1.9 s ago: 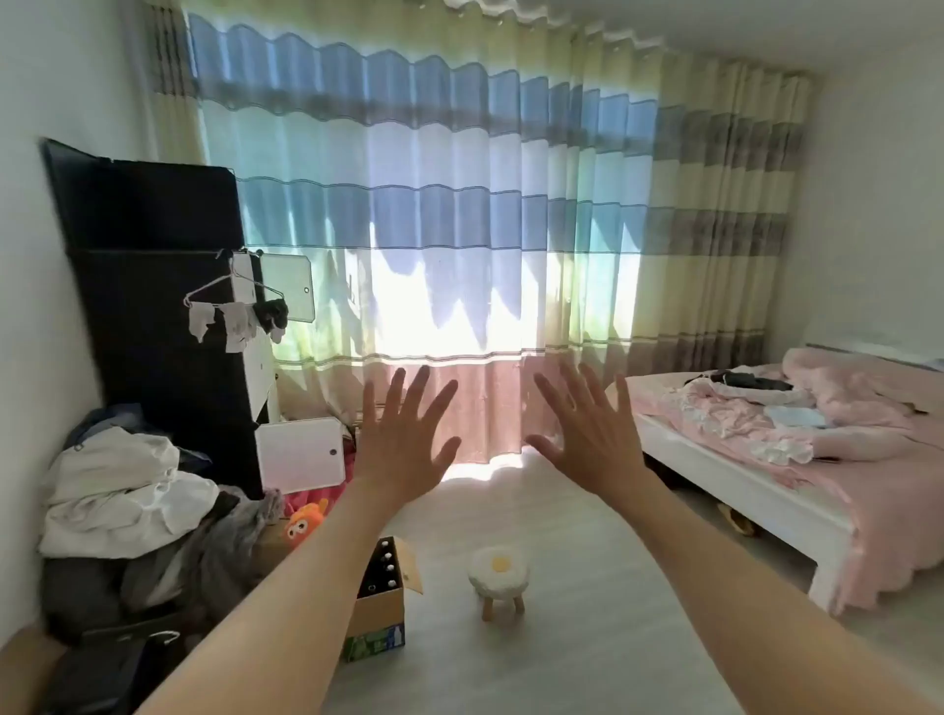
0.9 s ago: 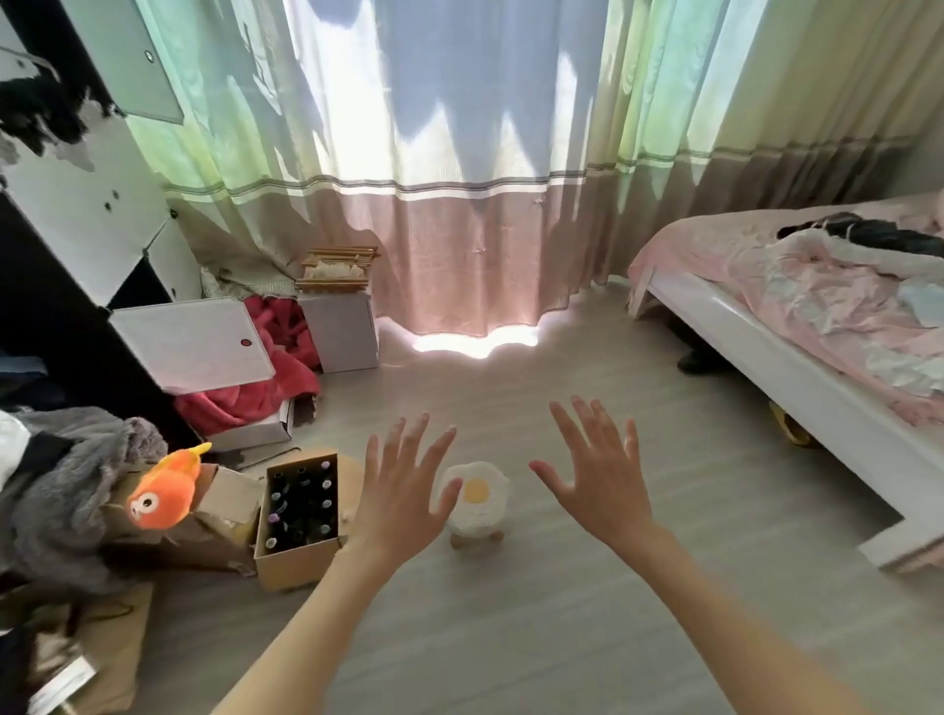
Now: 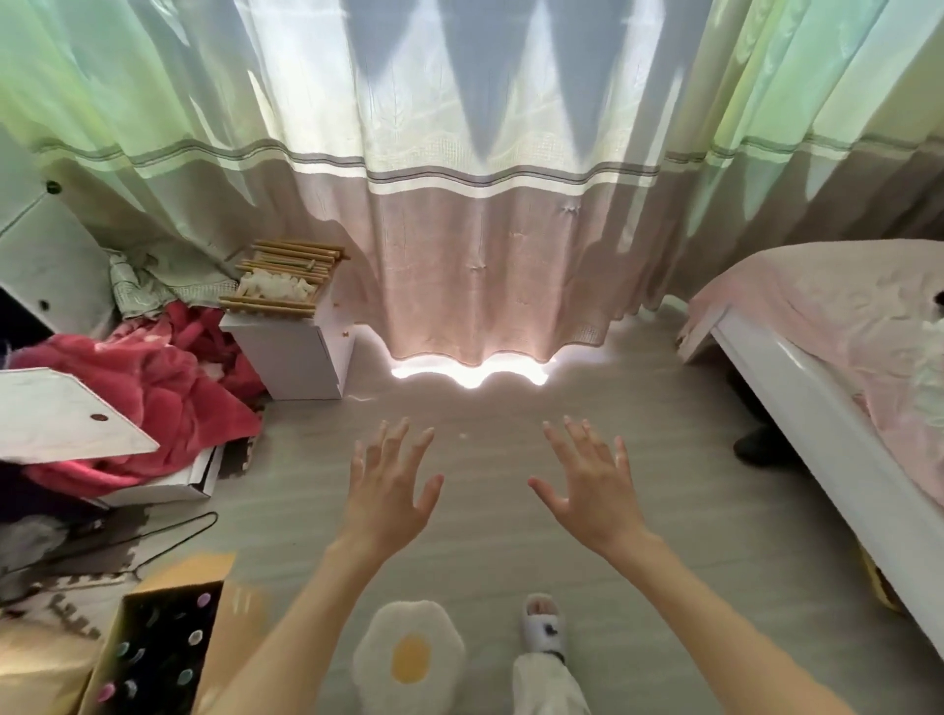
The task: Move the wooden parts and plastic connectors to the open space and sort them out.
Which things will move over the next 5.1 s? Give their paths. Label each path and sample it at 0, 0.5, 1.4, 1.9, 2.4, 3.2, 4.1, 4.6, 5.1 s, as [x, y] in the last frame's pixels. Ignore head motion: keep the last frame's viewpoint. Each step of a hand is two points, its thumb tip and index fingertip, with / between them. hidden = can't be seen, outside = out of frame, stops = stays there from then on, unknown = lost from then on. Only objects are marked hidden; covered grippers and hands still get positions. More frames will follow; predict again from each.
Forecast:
stack of slatted wooden panels: [283, 284] [283, 284] [283, 284] [283, 284] [286, 281] [289, 280] [297, 314] [319, 416] [262, 474]
bunch of wooden rods: [295, 259] [295, 259] [295, 259] [295, 259] [292, 257] [294, 256] [278, 286] [283, 381] [223, 432]
small teal mallet: hidden hidden [295, 269] [295, 269] [295, 267] [295, 269] [290, 299] [303, 396] [246, 449]
white plastic connector: hidden hidden hidden hidden hidden [264, 287] [290, 331] [327, 450] [257, 523]
white plastic connector: hidden hidden hidden hidden [295, 288] [295, 290] [337, 317] [381, 413] [331, 477]
white plastic connector: hidden hidden hidden hidden [299, 281] [300, 283] [333, 308] [370, 402] [320, 462]
white plastic connector: hidden hidden hidden hidden [251, 277] [250, 281] [264, 332] [292, 458] [214, 532]
white plastic connector: hidden hidden hidden hidden [261, 269] [260, 273] [261, 319] [280, 438] [207, 504]
left hand: [437, 478]/[428, 440] [420, 317]/[396, 304] [301, 210]/[282, 199] [279, 234]/[257, 234] [263, 282]/[244, 294] [254, 280]/[239, 302] [279, 326]/[277, 358] [316, 449]/[322, 491] [239, 531]/[242, 582]
right hand: [530, 489]/[547, 440] [500, 305]/[497, 280] [339, 186]/[335, 175] [307, 210]/[300, 205] [291, 244]/[298, 238] [292, 246]/[299, 247] [267, 277]/[263, 281] [270, 373]/[260, 380] [210, 423]/[207, 427]

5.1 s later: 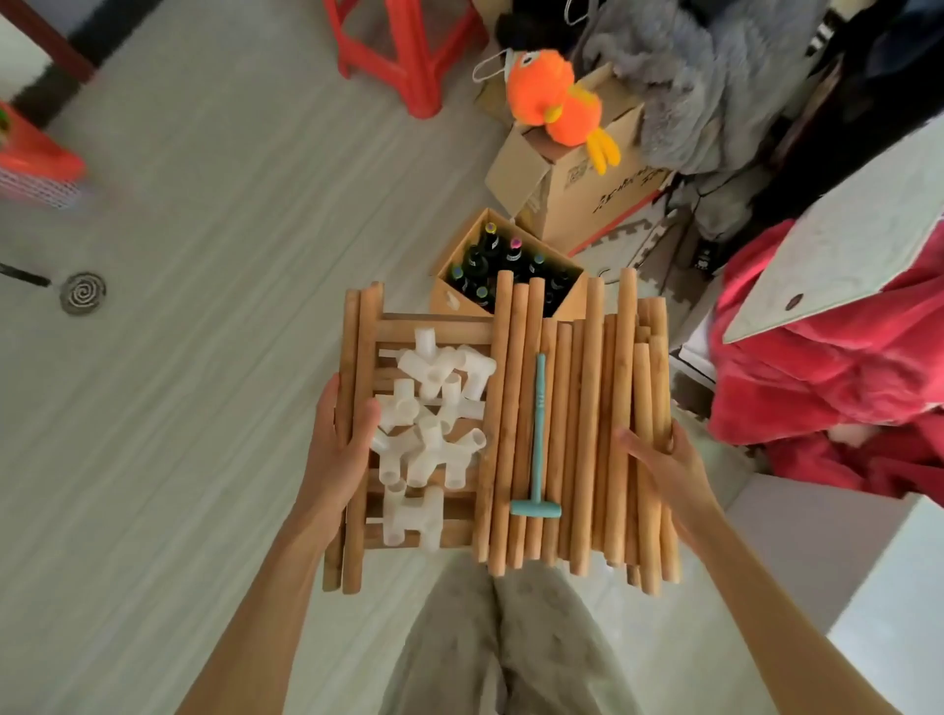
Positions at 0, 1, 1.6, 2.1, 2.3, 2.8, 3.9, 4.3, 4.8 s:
stack of slatted wooden panels: [487, 439] [672, 559] [547, 593] [507, 577] [503, 577] [500, 586] [505, 597] stops
bunch of wooden rods: [583, 431] [676, 642] [529, 635] [488, 610] [482, 609] [479, 620] [485, 629] stops
small teal mallet: [538, 442] [671, 605] [537, 613] [500, 595] [494, 594] [491, 602] [497, 613] stops
white plastic connector: [398, 407] [709, 492] [580, 563] [541, 556] [536, 557] [533, 563] [531, 569] stops
white plastic connector: [395, 516] [640, 490] [546, 546] [512, 536] [508, 535] [503, 542] stops
white plastic connector: [429, 517] [619, 503] [533, 547] [501, 538] [498, 536] [493, 545] stops
white plastic connector: [426, 361] [753, 526] [597, 592] [553, 579] [547, 581] stops
white plastic connector: [476, 369] [741, 567] [582, 608] [539, 593] [533, 594] [530, 601] hidden hidden [531, 600]
left hand: [375, 389]/[340, 363] [741, 494]/[753, 457] [595, 569]/[612, 551] [550, 552]/[571, 547] [542, 553]/[566, 549] [535, 557]/[562, 555] [536, 591]/[549, 601] [542, 590]/[555, 597] [543, 588]/[554, 596]
right hand: [606, 422]/[639, 409] [685, 673]/[677, 691] [528, 650]/[519, 661] [492, 632]/[486, 637] [484, 628]/[477, 636] [480, 637]/[472, 647] [530, 589]/[549, 604] [536, 587]/[546, 604] [531, 591]/[532, 594]

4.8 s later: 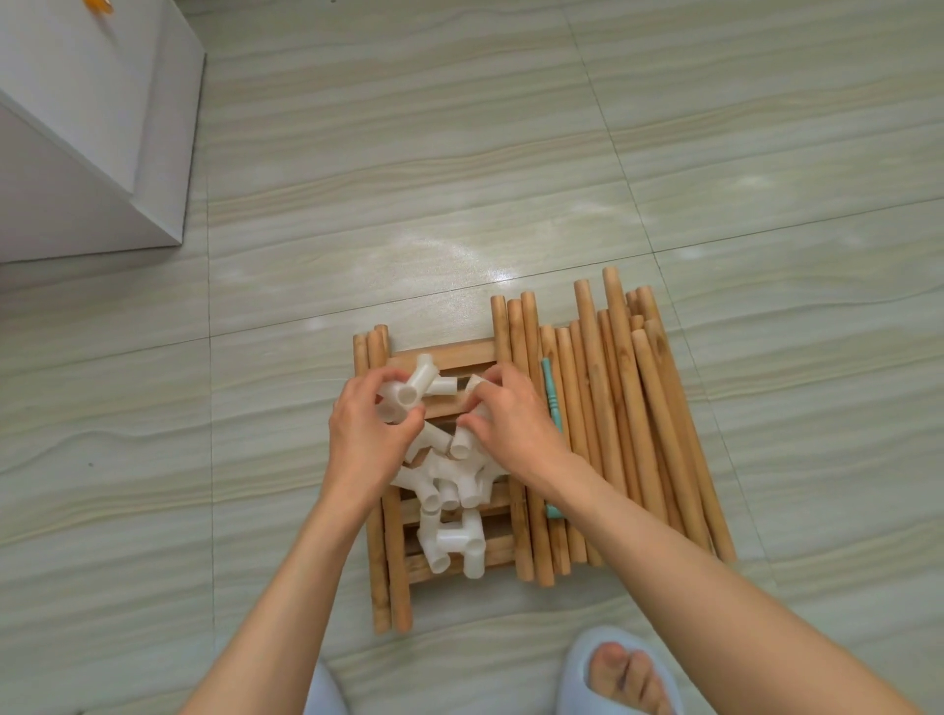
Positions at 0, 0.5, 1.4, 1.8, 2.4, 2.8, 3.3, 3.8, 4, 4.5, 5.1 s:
white plastic connector: [428, 439] [428, 439] [428, 439] [428, 439] [428, 439] [428, 439] [428, 439] [428, 439] [428, 439] [435, 423] [448, 405]
white plastic connector: [470, 541] [470, 541] [470, 541] [470, 541] [470, 541] [470, 541] [470, 541] [470, 541] [470, 541] [458, 535] [514, 472]
white plastic connector: [420, 385] [750, 420] [760, 391] stops
white plastic connector: [475, 392] [785, 449] [849, 482] stops
white plastic connector: hidden [458, 484] [458, 484] [433, 486] [450, 464] [642, 429] [757, 422] [700, 381] stops
white plastic connector: hidden [477, 473] [477, 473] [461, 477] [479, 463] [686, 435] [771, 443] [763, 437] stops
left hand: [424, 399]/[413, 368] [790, 440]/[776, 403] [467, 546]/[426, 448] [448, 522]/[436, 446] [462, 479]/[457, 432] [660, 459]/[664, 382] [760, 440]/[773, 399] [426, 444]/[405, 386] [460, 448]/[457, 365] [429, 429]/[440, 408] [443, 411]/[455, 388]
right hand: [459, 407]/[466, 398] [801, 445]/[805, 449] [485, 521]/[479, 443] [470, 494]/[454, 438] [478, 477]/[473, 432] [676, 453]/[703, 404] [799, 471]/[824, 429] [507, 517]/[512, 462] [471, 573]/[468, 503] [457, 557]/[442, 501] [529, 468]/[522, 447]

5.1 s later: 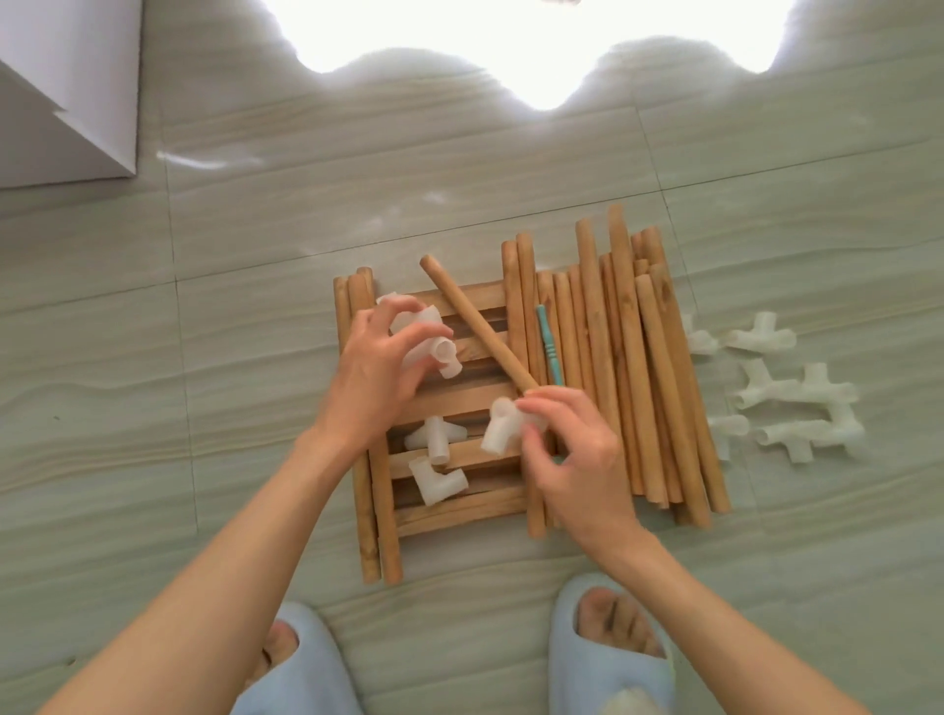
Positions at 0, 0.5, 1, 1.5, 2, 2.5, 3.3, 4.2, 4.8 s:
white plastic connector: [413, 317] [697, 376] [719, 359] [719, 359] [719, 359] [719, 359] hidden hidden hidden
white plastic connector: [440, 354] [712, 393] [733, 415] [733, 415] [733, 415] [733, 415] hidden hidden hidden
white plastic connector: [435, 436] [435, 436] [435, 436] [435, 436] [447, 433] [449, 436] [484, 404] hidden hidden
white plastic connector: [435, 482] [435, 482] [435, 482] [435, 482] [438, 490] [440, 498] [732, 408] hidden hidden
white plastic connector: [509, 423] [764, 391] [777, 382] [777, 382] [777, 382] [777, 382] hidden hidden hidden
left hand: [434, 360]/[446, 335] [741, 399]/[739, 370] [702, 412]/[721, 370] [441, 486]/[421, 441] [442, 454]/[451, 438] [439, 438]/[452, 421] [494, 420]/[490, 393] [544, 383]/[497, 363] [499, 418]/[484, 379]
right hand: [526, 419]/[519, 397] [818, 387]/[808, 388] [807, 401]/[808, 382] [471, 475]/[460, 445] [449, 484]/[441, 473] [440, 497]/[438, 481] [756, 409]/[765, 401] [705, 413]/[701, 391] [563, 372]/[565, 369]

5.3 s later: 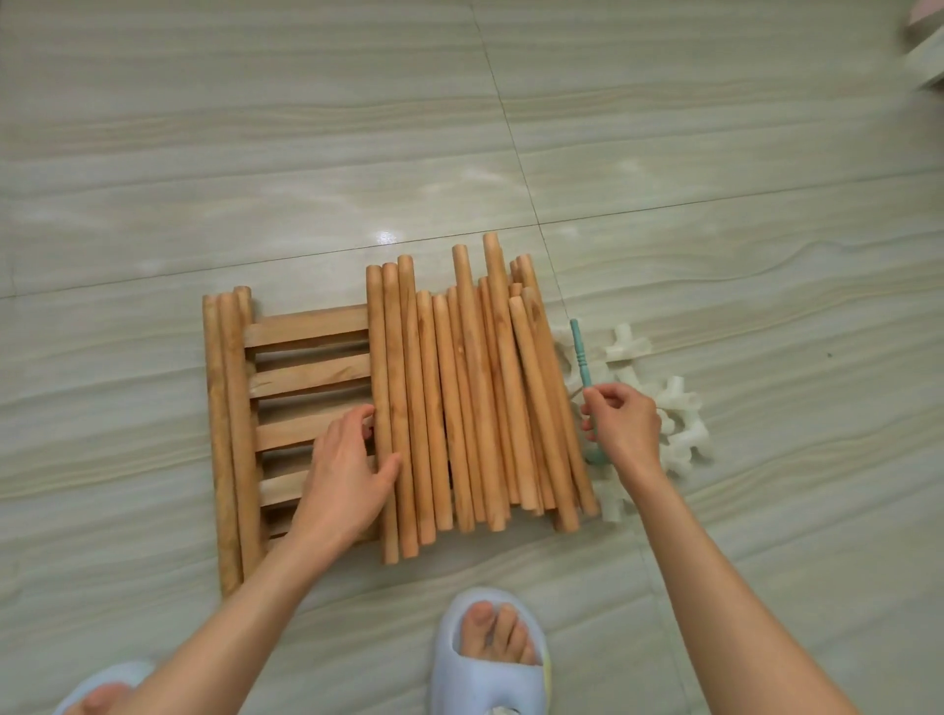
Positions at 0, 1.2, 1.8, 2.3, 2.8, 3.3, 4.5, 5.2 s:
bunch of wooden rods: [472, 395] [472, 395] [473, 399] [462, 403] [448, 398] [418, 408] outside outside
small teal mallet: [588, 395] [629, 417] [629, 418] [629, 418] [629, 418] [629, 418] hidden hidden
left hand: [401, 452]/[376, 399] [407, 461]/[380, 406] [423, 427]/[371, 373] [422, 408]/[382, 366] [451, 379]/[410, 359] [444, 387]/[423, 368] outside outside
right hand: [591, 389]/[586, 394] [605, 475]/[602, 465] [523, 409]/[562, 373] [488, 392]/[534, 357] [472, 376]/[482, 353] [446, 379]/[449, 352] outside outside

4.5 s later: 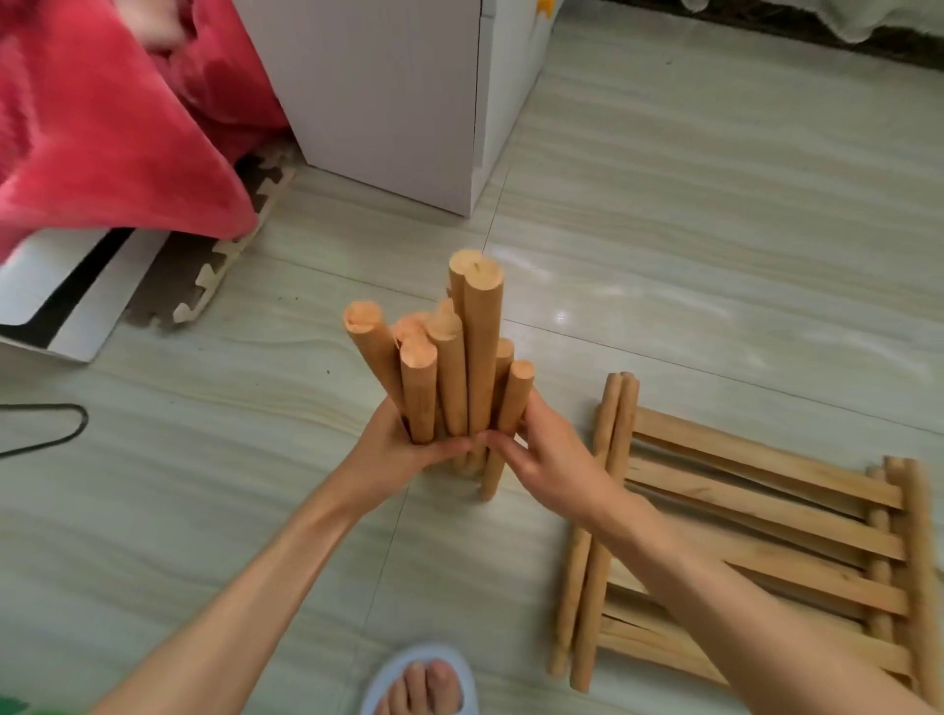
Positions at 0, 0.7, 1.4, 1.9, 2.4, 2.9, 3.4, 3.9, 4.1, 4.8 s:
bunch of wooden rods: [450, 383] [422, 406] [424, 408] [424, 403] [418, 462] [407, 444] [385, 448] [453, 457] [463, 463] [437, 467]
left hand: [474, 446]/[469, 394] [444, 450]/[460, 410] [472, 419]/[467, 321] [501, 303]/[493, 271] [483, 337]/[461, 338] [434, 299]/[427, 302] [407, 289]/[403, 294] [521, 332]/[496, 339] [533, 340]/[512, 345] [407, 348]/[398, 316]
right hand: [483, 432]/[476, 391] [445, 449]/[431, 379] [421, 454]/[422, 367] [416, 404]/[418, 367] [454, 413]/[449, 407] [477, 440]/[479, 433] [473, 442]/[478, 429] [467, 440]/[458, 440] [475, 442]/[473, 436] [493, 461]/[508, 444]

